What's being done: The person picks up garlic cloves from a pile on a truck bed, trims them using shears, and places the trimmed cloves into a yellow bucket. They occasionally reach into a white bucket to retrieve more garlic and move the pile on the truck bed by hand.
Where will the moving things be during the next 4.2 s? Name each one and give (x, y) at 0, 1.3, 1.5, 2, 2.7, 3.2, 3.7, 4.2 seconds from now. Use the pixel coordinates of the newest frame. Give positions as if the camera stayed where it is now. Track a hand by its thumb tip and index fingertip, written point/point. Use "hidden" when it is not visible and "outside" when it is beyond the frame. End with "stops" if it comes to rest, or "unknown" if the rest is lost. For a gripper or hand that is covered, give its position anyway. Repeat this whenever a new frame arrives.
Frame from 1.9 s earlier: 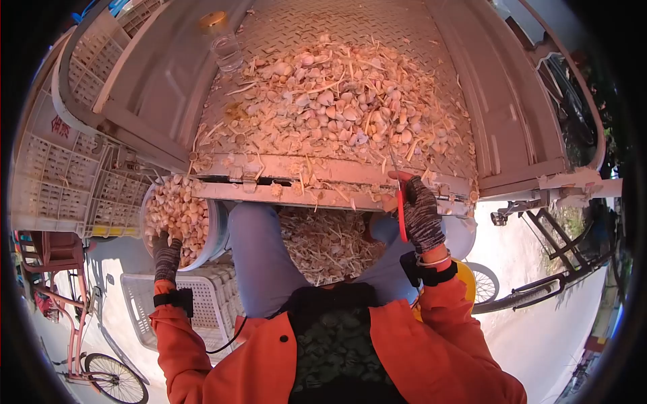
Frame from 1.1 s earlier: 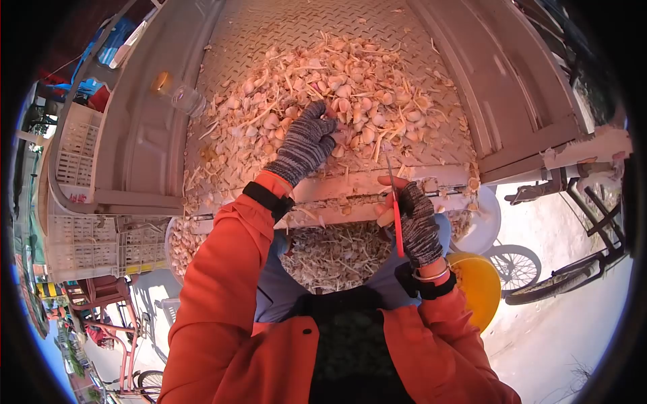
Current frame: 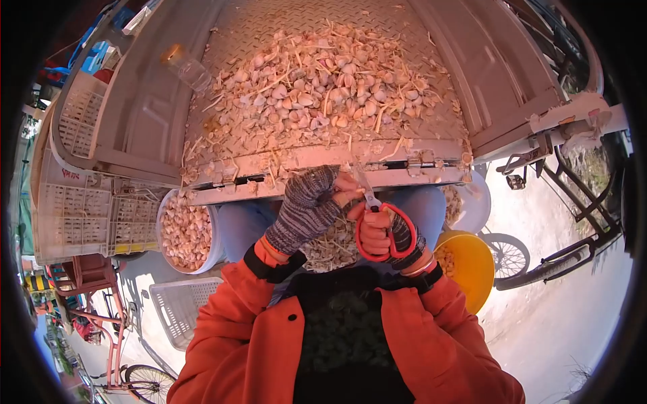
red-handled shears: (377, 214) (377, 126) (353, 103) (325, 115) (319, 114) (309, 101) (311, 106) (310, 111)
handful of garlic cloves: (349, 188) hidden hidden (300, 164) (301, 151) (272, 164) (164, 230) hidden
left hand: (346, 188)/(346, 183) (336, 118)/(334, 108) (332, 126)/(330, 113) (298, 145)/(311, 146) (294, 130)/(306, 132) (263, 150)/(269, 144) (166, 231)/(162, 230) (282, 131)/(283, 123)
right hand: (367, 218)/(352, 220) (375, 130)/(371, 110) (361, 108)/(352, 88) (331, 116)/(331, 105) (323, 112)/(323, 98) (310, 111)/(303, 95) (314, 111)/(311, 96) (317, 118)/(314, 96)

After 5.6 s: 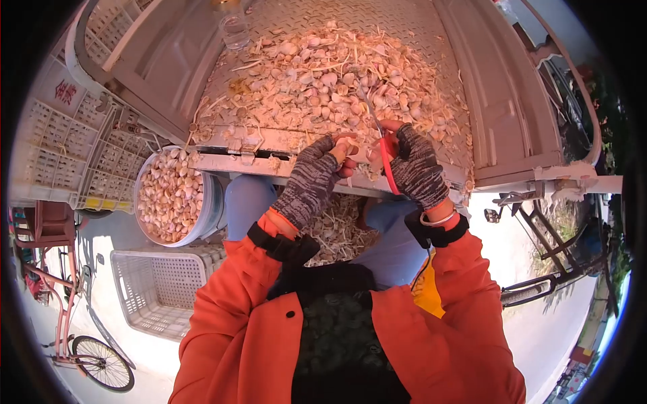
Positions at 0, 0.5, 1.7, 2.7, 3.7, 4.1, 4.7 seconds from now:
red-handled shears: (382, 141) (386, 229) (388, 138) (386, 206) (335, 103) (373, 98) (387, 173)
garlic clove: (346, 148) (353, 201) (373, 150) (349, 170) hidden hidden hidden
left hand: (344, 143)/(350, 138) (354, 202)/(360, 202) (367, 154)/(377, 132) (353, 179)/(352, 162) (165, 198)/(155, 184) (302, 125)/(309, 109) (352, 153)/(351, 133)
right hand: (376, 154)/(380, 129) (381, 235)/(381, 218) (387, 136)/(364, 131) (374, 216)/(386, 181) (342, 108)/(335, 95) (366, 105)/(367, 88) (381, 181)/(391, 155)

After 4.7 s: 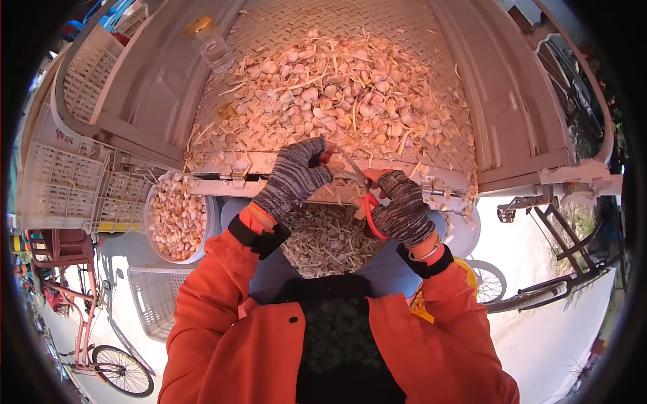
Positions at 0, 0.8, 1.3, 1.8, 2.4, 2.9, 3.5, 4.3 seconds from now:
red-handled shears: (368, 192) (371, 229) (384, 192) (375, 234) (381, 227) (375, 209) (356, 240) (367, 237)
garlic clove: (332, 157) (303, 151) (333, 131) (341, 200) (334, 183) (329, 170) (327, 201) hidden
left hand: (331, 174)/(330, 151) (313, 157)/(318, 149) (337, 137)/(334, 130) (345, 209)/(345, 202) (344, 127)/(342, 110) (332, 172)/(337, 157) (325, 199)/(336, 176) (350, 124)/(349, 108)
right hand: (364, 201)/(370, 173) (367, 225)/(368, 208) (375, 201)/(384, 177) (365, 245)/(360, 234) (368, 237)/(371, 213) (360, 221)/(371, 195) (346, 243)/(344, 240) (357, 246)/(364, 221)

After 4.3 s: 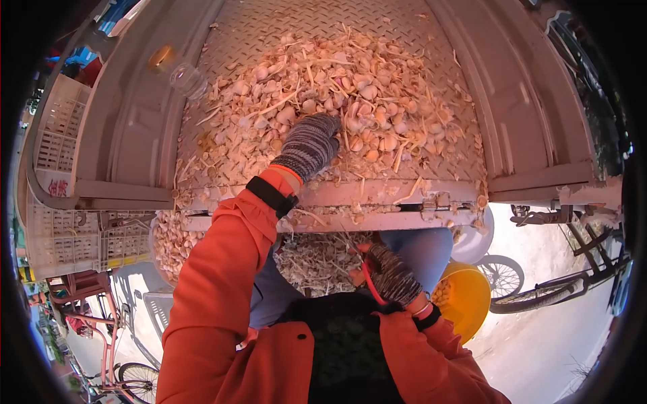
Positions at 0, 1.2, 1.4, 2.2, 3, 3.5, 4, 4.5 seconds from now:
red-handled shears: (364, 267) (371, 288) (377, 280) (353, 224) (361, 289) (342, 279) (362, 246) (380, 237)
garlic clove: hidden hidden hidden (280, 155) (220, 271) (170, 238) hidden hidden
garlic clove: hidden hidden hidden hidden hidden hidden (298, 148) (325, 145)
left hand: (335, 143)/(333, 123) (450, 333)/(467, 314) (318, 205)/(307, 205) (281, 168)/(286, 153) (213, 266)/(227, 261) (168, 236)/(163, 223) (301, 166)/(299, 146) (325, 155)/(325, 146)
right hand: (354, 277)/(361, 249) (362, 304)/(360, 291) (369, 283)/(368, 268) (341, 234)/(345, 205) (346, 298)/(339, 276) (330, 291)/(329, 270) (348, 256)/(355, 227) (365, 252)/(376, 223)

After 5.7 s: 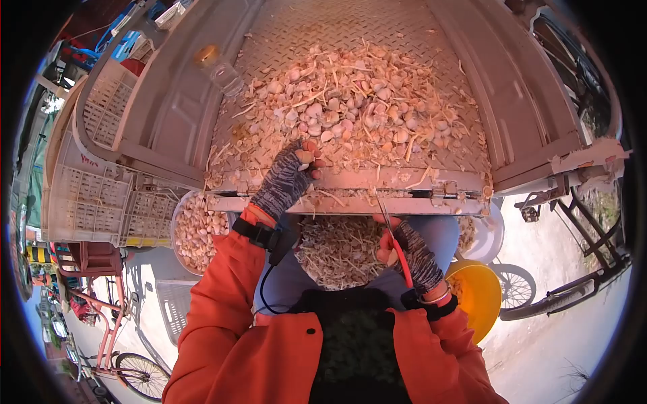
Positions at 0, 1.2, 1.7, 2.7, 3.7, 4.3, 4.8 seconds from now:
red-handled shears: (393, 237) (370, 253) (358, 232) (390, 235) hidden (338, 127) (369, 227)
garlic clove: (305, 157) (333, 211) (184, 221) hidden hidden hidden hidden
left hand: (313, 156)/(321, 146) (333, 216)/(339, 197) (188, 222)/(184, 216) (345, 137)/(346, 128) (298, 132)/(305, 130) (328, 160)/(334, 145) (332, 204)/(345, 195)
right hand: (384, 249)/(378, 222) (355, 261)/(354, 239) (345, 244)/(339, 223) (395, 242)/(391, 215) (329, 120)/(333, 116) (346, 140)/(355, 123) (366, 233)/(368, 213)

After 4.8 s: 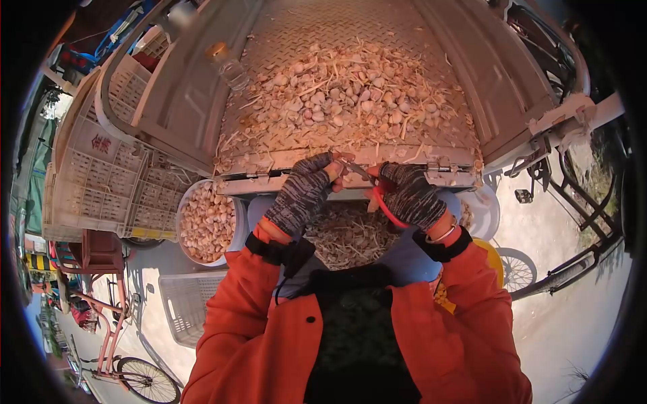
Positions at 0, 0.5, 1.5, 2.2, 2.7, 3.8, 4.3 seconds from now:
red-handled shears: (374, 187) (392, 185) (320, 99) (351, 192) (331, 205) (348, 209) (366, 210)
garlic clove: (337, 169) (314, 138) (301, 134) (312, 176) (297, 183) hidden hidden
left hand: (341, 164)/(351, 160) (315, 124)/(321, 125) (298, 128)/(308, 127) (311, 173)/(318, 161) (290, 181)/(303, 175) (296, 121)/(291, 112) (316, 121)/(303, 115)
right hand: (371, 192)/(372, 175) (385, 179)/(375, 172) (328, 110)/(316, 97) (347, 204)/(346, 169) (324, 217)/(317, 210) (356, 222)/(347, 196) (373, 219)/(363, 195)

